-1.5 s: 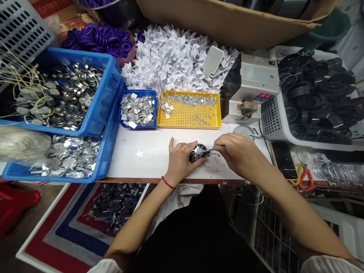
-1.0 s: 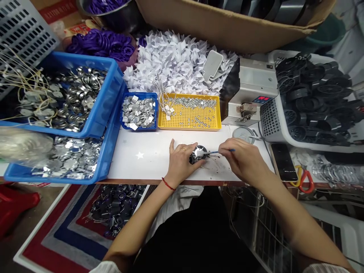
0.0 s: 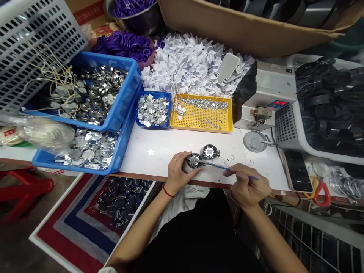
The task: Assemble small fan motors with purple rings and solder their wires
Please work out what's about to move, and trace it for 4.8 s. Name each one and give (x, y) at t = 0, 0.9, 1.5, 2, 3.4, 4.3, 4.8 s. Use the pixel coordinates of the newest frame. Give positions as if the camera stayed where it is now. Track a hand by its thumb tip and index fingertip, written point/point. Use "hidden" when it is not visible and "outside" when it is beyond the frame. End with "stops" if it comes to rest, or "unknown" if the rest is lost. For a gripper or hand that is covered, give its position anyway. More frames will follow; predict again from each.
thin blue stick tool: (233, 171) (233, 166) hidden hidden (257, 150) (245, 159) (245, 159)
left hand: (201, 167)/(193, 153) (201, 168)/(193, 153) (200, 167)/(193, 154) (201, 168)/(193, 153) (196, 163)/(191, 149) (77, 68)/(86, 81) (59, 115)/(61, 100)
right hand: (237, 172)/(228, 171) (230, 164)/(223, 168) (196, 158)/(205, 164) (200, 157)/(210, 163) (263, 150)/(254, 150) (362, 56)/outside (256, 145)/(257, 136)

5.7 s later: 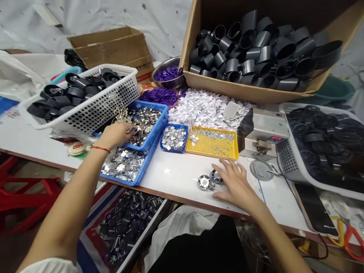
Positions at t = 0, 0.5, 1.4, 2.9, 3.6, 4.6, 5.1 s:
purple plastic ring: hidden hidden hidden hidden (180, 172) (187, 173) (188, 174)
left hand: (139, 131)/(138, 128) (146, 113)/(146, 113) (152, 103)/(152, 104) unknown
right hand: (213, 192)/(214, 168) (222, 192)/(226, 199) (238, 190)/(238, 190) (194, 149)/(192, 147) (171, 148)/(170, 151) (189, 167)/(188, 166) (189, 171)/(188, 171)

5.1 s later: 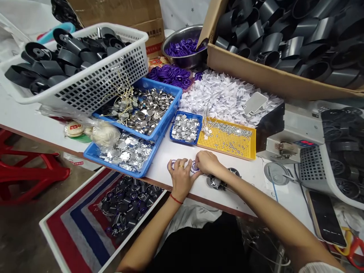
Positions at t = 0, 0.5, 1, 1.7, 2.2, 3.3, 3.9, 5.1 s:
purple plastic ring: (194, 167) (194, 167) (199, 166) (199, 166) (199, 166) (199, 166) (199, 166) (211, 174)
purple plastic ring: (175, 165) (174, 164) (172, 166) (188, 166) (188, 167) (210, 165) stops
left hand: (197, 168)/(193, 161) (198, 168)/(194, 161) (180, 170)/(172, 158) (192, 169)/(184, 166) (192, 169)/(184, 166) (215, 118)/(211, 117) (204, 157)/(194, 141) (218, 177)/(216, 164)

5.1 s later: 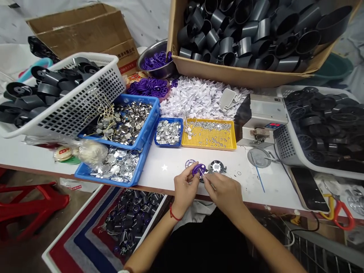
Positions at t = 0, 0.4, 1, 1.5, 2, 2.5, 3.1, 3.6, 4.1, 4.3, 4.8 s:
purple plastic ring: (199, 171) (197, 166) (204, 176) (201, 167) (193, 166) (193, 169) (205, 174) (208, 174) (206, 177) stops
small metal tab with wire: (202, 176) (203, 171) (204, 176) (199, 166) (193, 166) (192, 169) (204, 174) (208, 174) (206, 177) stops
left hand: (200, 173)/(198, 162) (198, 170)/(194, 159) (209, 179)/(205, 167) (209, 169)/(208, 158) (200, 165)/(198, 156) (200, 169)/(195, 160) (209, 179)/(206, 168) (214, 186)/(208, 161) (204, 184)/(204, 170) stops
right hand: (207, 177)/(206, 181) (209, 181)/(203, 167) (214, 174)/(214, 171) (205, 174)/(206, 176) (203, 171)/(204, 174) (203, 173)/(206, 175) (215, 185)/(216, 176) (221, 183)/(221, 182) (202, 182)/(208, 170) (203, 182)/(208, 171) (204, 184)/(207, 181)

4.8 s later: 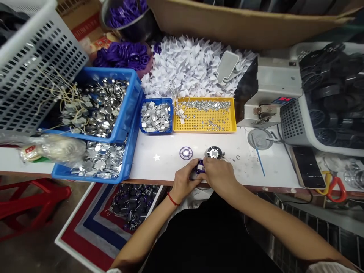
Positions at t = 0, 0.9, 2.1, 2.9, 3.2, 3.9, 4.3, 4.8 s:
purple plastic ring: (186, 153) (184, 151) (188, 142) (207, 159) (209, 160) (198, 140) (202, 141) (204, 146)
small metal tab with wire: hidden hidden (209, 172) (214, 160) (218, 160) (196, 138) (200, 140) (202, 143)
left hand: (201, 174)/(199, 159) (186, 150)/(183, 147) (191, 143)/(188, 136) (212, 164)/(206, 148) (218, 158)/(217, 149) (205, 137)/(201, 132) (209, 139)/(205, 133) (210, 143)/(207, 135)
right hand: (199, 173)/(202, 169) (189, 91)/(190, 97) (197, 168)/(196, 160) (215, 160)/(210, 167) (228, 161)/(220, 158) (223, 152)/(220, 152) (218, 150)/(220, 149) (216, 152)/(219, 152)

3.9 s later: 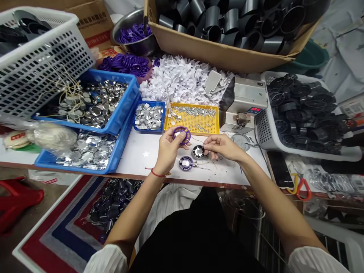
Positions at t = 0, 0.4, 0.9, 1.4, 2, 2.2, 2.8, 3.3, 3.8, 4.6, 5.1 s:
purple plastic ring: (181, 136) (185, 137) (187, 142) (184, 146) (189, 146) (196, 148) (200, 151) (201, 151) stops
small metal tab with wire: (181, 135) (185, 138) (187, 141) (184, 146) (189, 145) (196, 146) (200, 149) stops
left hand: (187, 133)/(185, 130) (191, 136)/(189, 131) (193, 140)/(190, 133) (189, 144)/(188, 138) (194, 146)/(193, 139) (199, 147)/(198, 139) (203, 156)/(203, 142) (195, 157)/(199, 139) (194, 156)/(198, 141) (194, 156)/(198, 145) (198, 154)/(201, 142)
right hand: (203, 148)/(202, 150) (201, 149)/(203, 149) (200, 152)/(203, 152) (197, 152)/(198, 151) (206, 162)/(206, 146) (208, 160)/(207, 151) (215, 172)/(211, 159) (200, 156)/(202, 145) (199, 154)/(202, 145) (196, 150)/(203, 148) (204, 151)/(209, 146)

